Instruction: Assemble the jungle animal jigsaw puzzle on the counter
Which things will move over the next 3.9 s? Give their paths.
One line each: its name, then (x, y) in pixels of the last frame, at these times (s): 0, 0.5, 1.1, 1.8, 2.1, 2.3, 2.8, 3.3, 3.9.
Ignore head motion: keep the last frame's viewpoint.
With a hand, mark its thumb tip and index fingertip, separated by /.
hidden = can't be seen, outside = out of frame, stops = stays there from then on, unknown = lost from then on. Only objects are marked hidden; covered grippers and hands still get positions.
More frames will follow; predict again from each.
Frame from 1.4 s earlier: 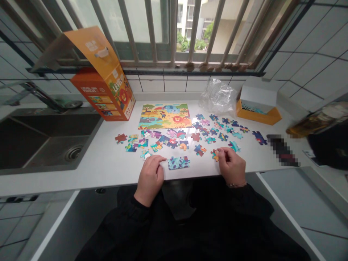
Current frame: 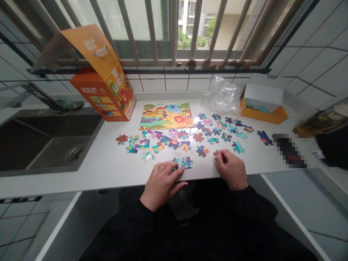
red and teal puzzle piece: (183, 135) (183, 135) (183, 135) (183, 135) (183, 135) (185, 134) (184, 132) (179, 142) (173, 154)
left hand: (185, 183)/(184, 169) (180, 178)/(180, 175) (180, 177)/(182, 166) (184, 179)/(186, 167) (184, 180)/(185, 169) stops
right hand: (218, 154)/(216, 156) (217, 154)/(216, 157) (216, 154)/(216, 156) (190, 139)/(190, 134) (181, 137)/(179, 127) (183, 136)/(182, 125) (184, 127)/(187, 125) (177, 138)/(178, 137) (172, 152)/(168, 151)

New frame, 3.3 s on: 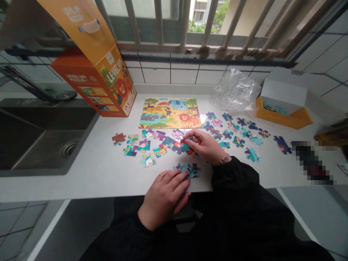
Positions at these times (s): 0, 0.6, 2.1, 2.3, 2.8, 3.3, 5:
red and teal puzzle piece: (185, 146) (178, 160) stops
navy puzzle piece with red animal: (177, 147) hidden (184, 146) (185, 144) (187, 145) (188, 147) (185, 147)
left hand: (188, 192)/(192, 183) (188, 192)/(191, 182) (189, 193)/(191, 178) (189, 193)/(190, 177) (193, 193)/(189, 171) (192, 193)/(189, 174) (191, 192)/(189, 174)
right hand: (184, 142)/(184, 140) (176, 158)/(172, 156) (189, 145)/(182, 150) (192, 144)/(186, 149) (189, 142)/(188, 139) (186, 144)/(185, 140) (214, 125)/(208, 124)

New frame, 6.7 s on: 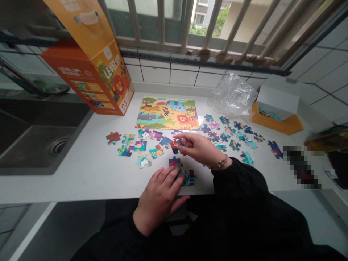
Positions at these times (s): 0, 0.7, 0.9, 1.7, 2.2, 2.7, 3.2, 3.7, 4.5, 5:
navy puzzle piece with red animal: (176, 146) (173, 152) stops
dark blue puzzle piece: (166, 142) (166, 142) (166, 142) (166, 142) (166, 142) (172, 137) (181, 141) (190, 145) (194, 147) (194, 147)
left hand: (187, 195)/(185, 177) (187, 195)/(184, 176) (187, 195)/(185, 177) (186, 194)/(185, 177) (186, 194)/(184, 177) (186, 195)/(183, 174) (188, 195)/(183, 173) (188, 196)/(188, 173) (186, 192)/(183, 179) (185, 188)/(183, 181)
right hand: (178, 147)/(175, 141) (177, 148)/(174, 145) (177, 148)/(174, 146) (173, 154)/(172, 150) (168, 157)/(165, 148) (170, 149)/(171, 149) (177, 142)/(179, 143) (189, 144)/(188, 144) (241, 181)/(240, 179) (230, 171)/(230, 164)

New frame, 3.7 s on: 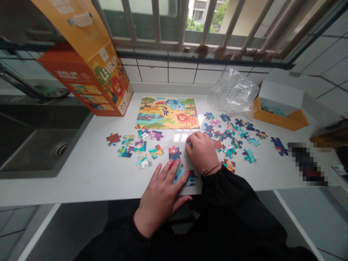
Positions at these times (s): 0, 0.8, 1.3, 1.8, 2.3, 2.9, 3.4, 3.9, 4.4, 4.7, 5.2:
reddish-brown puzzle piece: (219, 145) (219, 145) (219, 145) (219, 145) (219, 145) (219, 145) (187, 163) (187, 165) (186, 164) (186, 163) (187, 160)
left hand: (189, 196)/(189, 172) (187, 192)/(183, 179) (185, 188)/(183, 180) (185, 185)/(184, 178) (184, 184)/(183, 177) (184, 186)/(183, 178) stops
right hand: (190, 143)/(188, 144) (243, 180)/(242, 177) (231, 170)/(231, 162) (227, 164)/(226, 159) (220, 149)/(223, 142) (218, 150)/(222, 145) (188, 169)/(188, 166) (185, 171)/(186, 169) (185, 172)/(187, 170) (186, 170)/(191, 172) (190, 168)/(189, 166)

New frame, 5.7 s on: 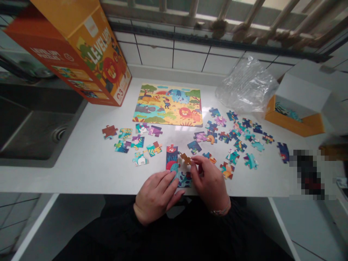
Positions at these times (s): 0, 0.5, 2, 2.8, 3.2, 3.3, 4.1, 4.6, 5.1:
reddish-brown puzzle piece: (185, 159) (191, 165) (189, 166) (201, 157) stops
orange and teal puzzle piece: (228, 170) (228, 170) (228, 170) (228, 170) (228, 171) (227, 173) hidden hidden (231, 180)
navy, orange and red puzzle piece: (209, 157) (209, 157) (209, 157) (209, 157) (209, 157) (209, 157) (216, 159) (218, 160) (220, 160)
right hand: (193, 165)/(191, 160) (203, 164)/(193, 158) (190, 174)/(192, 170) (222, 160)/(218, 155) (231, 175)/(230, 165) (230, 177)/(229, 166) (220, 167)/(219, 156) (214, 163)/(215, 156) (219, 157)/(224, 158)

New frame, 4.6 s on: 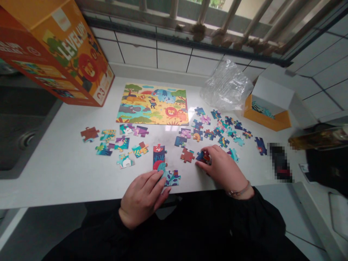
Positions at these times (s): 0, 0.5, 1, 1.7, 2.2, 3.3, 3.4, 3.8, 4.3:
orange and teal puzzle piece: hidden (215, 175) (213, 175) (212, 179) (188, 176) (195, 175) (193, 176) (194, 177) (196, 179)
navy, orange and red puzzle piece: (203, 157) (204, 157) (201, 174) (201, 174) (200, 175) (198, 168) (196, 166) stops
left hand: (167, 187)/(167, 180) (167, 187)/(167, 180) (167, 187)/(167, 180) (167, 187)/(167, 181) (167, 187)/(167, 181) (191, 194)/(197, 191) (191, 195)/(197, 193) (189, 197)/(197, 194) (191, 194)/(196, 185)
right hand: (200, 161)/(201, 154) (204, 154)/(209, 155) (215, 174)/(216, 175) (215, 187)/(216, 176) (193, 181)/(198, 175) (202, 177)/(199, 172) (200, 176)/(195, 172) (203, 174)/(194, 173) (200, 172)/(192, 170)

